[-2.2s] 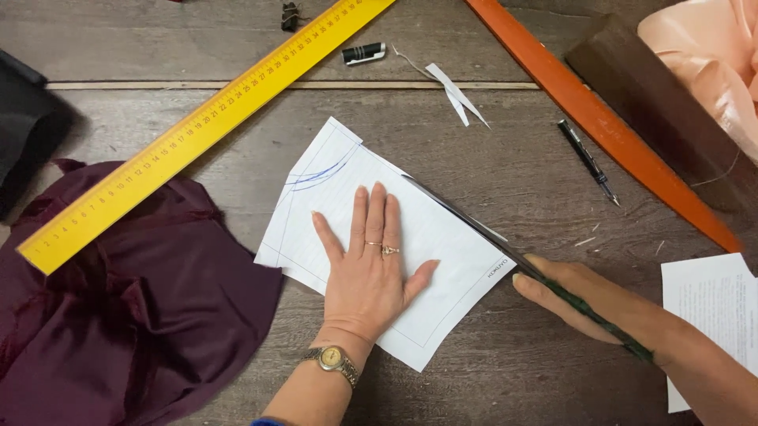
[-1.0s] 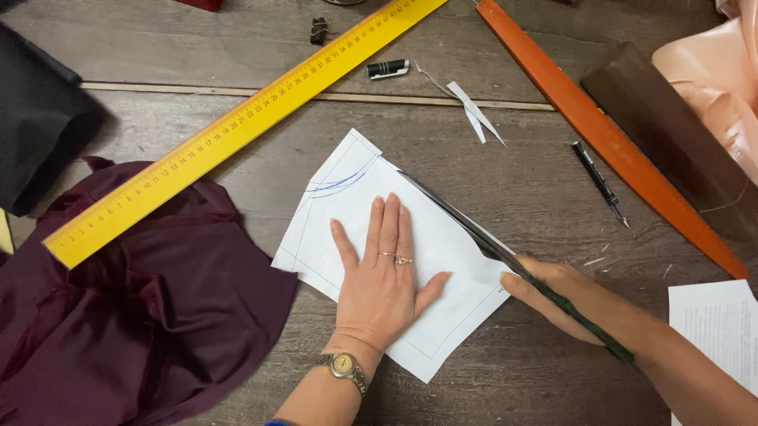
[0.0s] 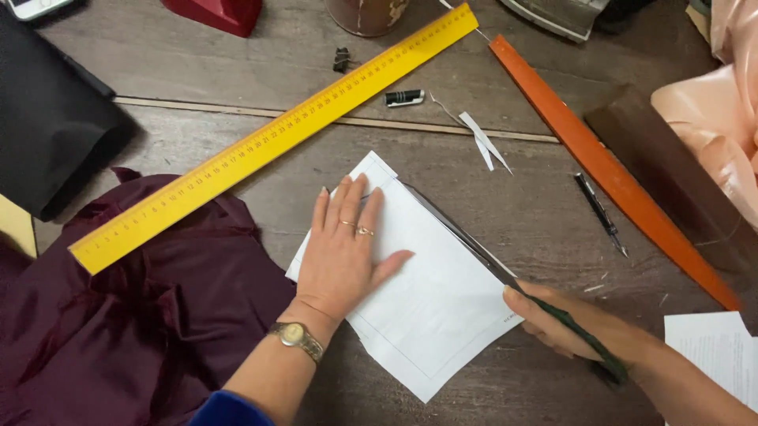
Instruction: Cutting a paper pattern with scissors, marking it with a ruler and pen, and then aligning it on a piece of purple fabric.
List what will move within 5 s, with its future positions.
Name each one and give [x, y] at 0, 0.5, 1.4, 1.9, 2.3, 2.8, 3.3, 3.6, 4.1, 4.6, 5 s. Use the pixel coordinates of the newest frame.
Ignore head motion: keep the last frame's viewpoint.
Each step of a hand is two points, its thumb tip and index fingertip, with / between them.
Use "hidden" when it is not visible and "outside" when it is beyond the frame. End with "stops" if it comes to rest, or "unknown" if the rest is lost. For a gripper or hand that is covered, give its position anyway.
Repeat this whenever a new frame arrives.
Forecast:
green-handled scissors: [512, 282] [494, 277] [494, 275] [480, 266] [478, 264] [472, 256] [477, 256] [554, 261] [615, 321] [589, 315] [587, 316]
left hand: [411, 252]/[377, 192] [386, 231]/[372, 190] [385, 233]/[369, 191] [384, 233]/[369, 191] [383, 234]/[368, 191] [383, 232]/[368, 190] [385, 233]/[372, 189] [389, 234]/[377, 190] [425, 224]/[421, 215] [377, 161]/[373, 145] [389, 153]/[379, 144]
right hand: [502, 289]/[524, 319] [482, 286]/[470, 287] [482, 285]/[505, 309] [466, 271]/[496, 295] [465, 273]/[491, 296] [457, 264]/[474, 287] [464, 255]/[489, 285] [534, 275]/[569, 295] [592, 342]/[617, 338] [568, 338]/[606, 336] [567, 338]/[605, 337]

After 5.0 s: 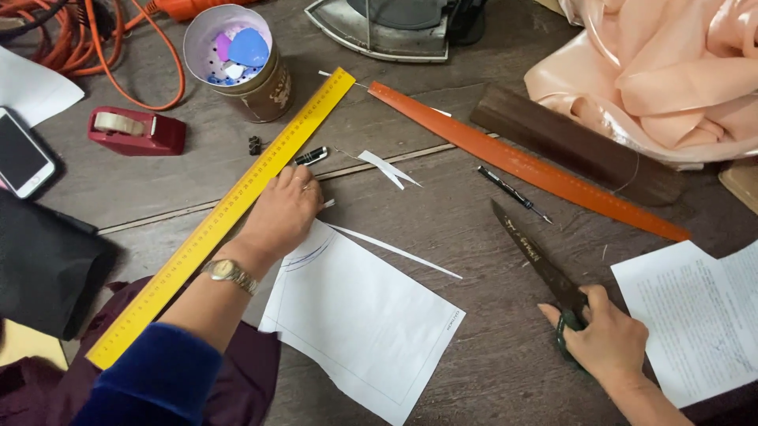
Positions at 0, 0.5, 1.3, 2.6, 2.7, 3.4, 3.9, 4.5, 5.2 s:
green-handled scissors: [559, 284] [547, 265] [539, 268] [533, 269] [533, 268] [537, 257] stops
white paper pattern: [361, 317] [361, 317] [361, 317] [361, 317] [361, 317] [361, 317] [378, 319] [374, 321] [362, 329]
short paper scrap: [327, 204] [380, 143] stops
narrow paper sliver: [441, 112] [441, 112] [441, 112] [465, 80] [476, 73] hidden hidden hidden hidden
left hand: [320, 200]/[313, 195] [374, 226]/[377, 218] [376, 145]/[382, 148] [441, 81]/[446, 75] [438, 81]/[448, 72] [380, 301]/[387, 270] [390, 379]/[394, 355] [337, 356]/[357, 319] [358, 310]/[369, 278]
right hand: [545, 311]/[584, 299] [530, 286]/[572, 281] [525, 290]/[569, 282] [520, 289]/[565, 284] [519, 289]/[564, 283] [525, 282]/[568, 273] stops

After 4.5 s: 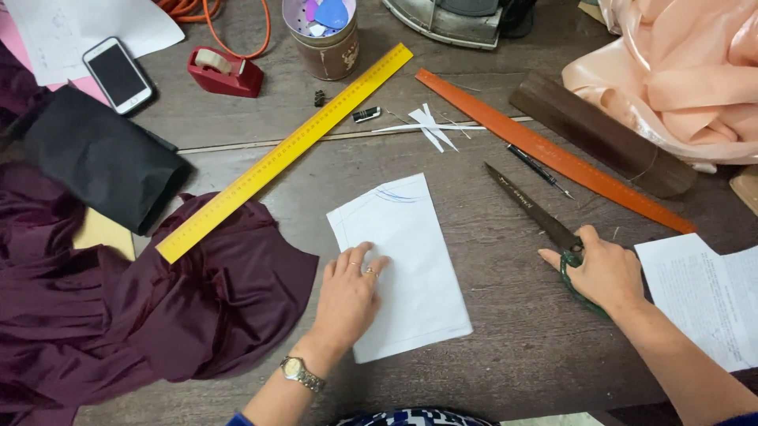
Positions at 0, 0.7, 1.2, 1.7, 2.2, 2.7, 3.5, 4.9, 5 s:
green-handled scissors: [554, 230] [556, 234] [557, 236] [555, 268] [552, 269] [550, 267] [559, 279] stops
white paper pattern: [399, 267] [388, 272] [384, 266] stops
left hand: [363, 291]/[385, 261] [387, 253]/[401, 227] [397, 243]/[407, 216] [415, 255]/[410, 213] [415, 255]/[411, 213] [416, 255]/[413, 214] [417, 254]/[417, 217] stops
right hand: [543, 253]/[582, 251] [544, 255]/[583, 251] [549, 263]/[583, 251] [570, 274]/[560, 302] [560, 282]/[556, 299] [556, 276]/[557, 300] [569, 295]/[556, 291] [560, 295]/[572, 306] [559, 295]/[575, 303]

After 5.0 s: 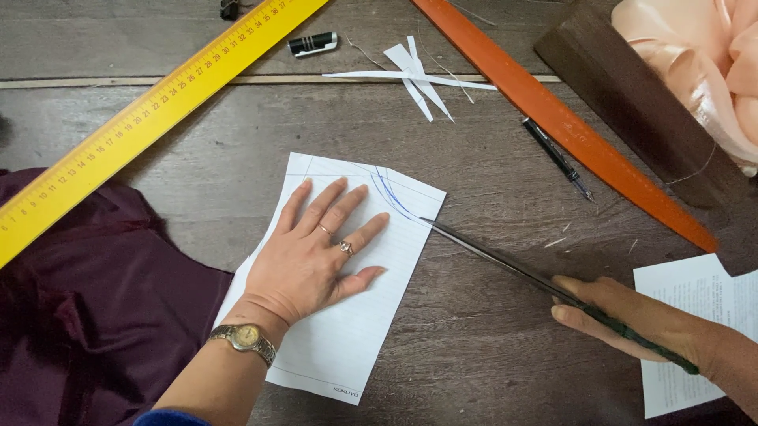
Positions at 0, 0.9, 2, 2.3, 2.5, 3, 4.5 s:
green-handled scissors: [554, 291] [544, 289] [534, 293] [531, 296] [530, 300] [517, 303] [493, 308]
left hand: [382, 271]/[387, 217] [383, 270]/[384, 212] [385, 270]/[380, 205] [384, 269]/[379, 204] [385, 269]/[378, 204] [384, 269]/[374, 203] [383, 269]/[371, 201]
right hand: [552, 314]/[569, 324] [538, 306]/[560, 320] [525, 312]/[545, 330] [521, 311]/[545, 329] [516, 313]/[538, 338] [506, 317]/[524, 337] [482, 319]/[483, 342]

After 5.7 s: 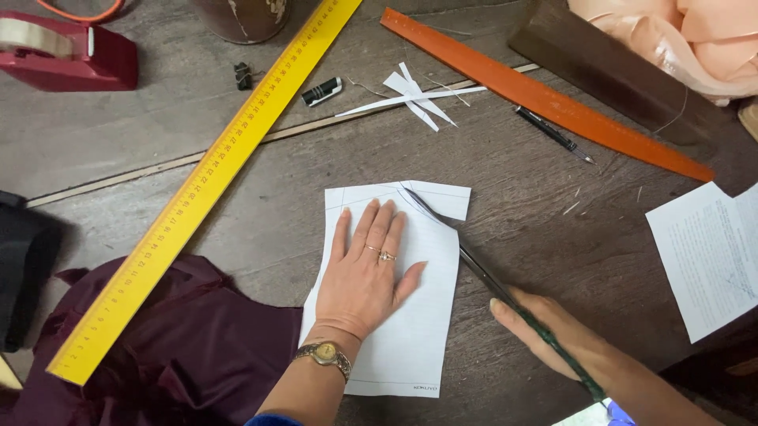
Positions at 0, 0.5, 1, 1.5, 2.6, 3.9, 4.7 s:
green-handled scissors: [503, 295] [496, 292] [496, 297] [489, 300] [515, 245] [554, 195] [563, 208]
white paper pattern: [384, 290] [384, 289] [384, 289] [386, 287] [388, 289] [390, 286] [319, 377]
curved paper offcut: hidden hidden hidden [441, 194] [450, 193] [433, 134] [433, 134]
left hand: [422, 265]/[401, 214] [419, 259]/[401, 212] [420, 259]/[401, 212] [422, 258]/[404, 211] [422, 257]/[404, 212] [349, 242]/[310, 221] [264, 387]/[263, 355]
right hand: [494, 302]/[478, 301] [484, 299]/[477, 309] [481, 299]/[464, 296] [473, 299]/[456, 282] [503, 273]/[536, 269] [579, 240]/[585, 201] [551, 234]/[535, 226]

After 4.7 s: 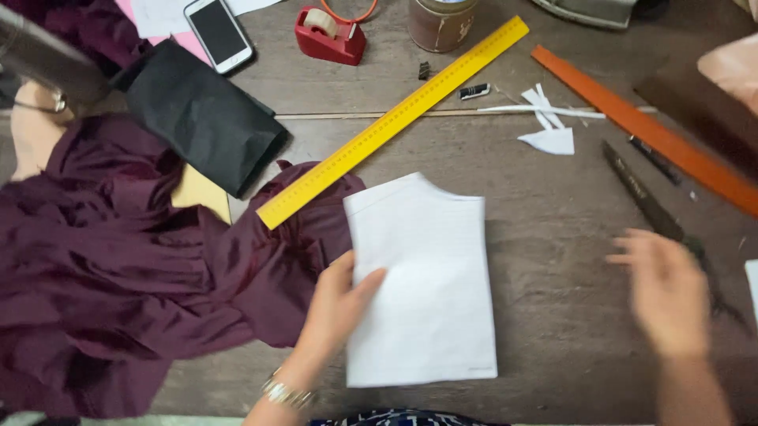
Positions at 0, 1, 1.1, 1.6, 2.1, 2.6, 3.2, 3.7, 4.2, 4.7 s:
white paper pattern: [419, 284] [336, 308] [336, 310] [338, 300] [336, 299] [335, 298] [341, 296] stops
left hand: [383, 272]/[383, 257] [331, 227]/[315, 216] [327, 230]/[321, 215] [304, 232]/[337, 219] [315, 231]/[348, 213] [318, 230]/[348, 213] [319, 232]/[347, 214] [319, 232]/[346, 214] [321, 234]/[346, 214] [341, 228]/[360, 213]
right hand: [641, 242]/[626, 238] [400, 284]/[398, 316] [398, 284]/[397, 315] [401, 282]/[403, 315] [399, 280]/[401, 313] [397, 279]/[399, 307] [403, 275]/[408, 250] stops

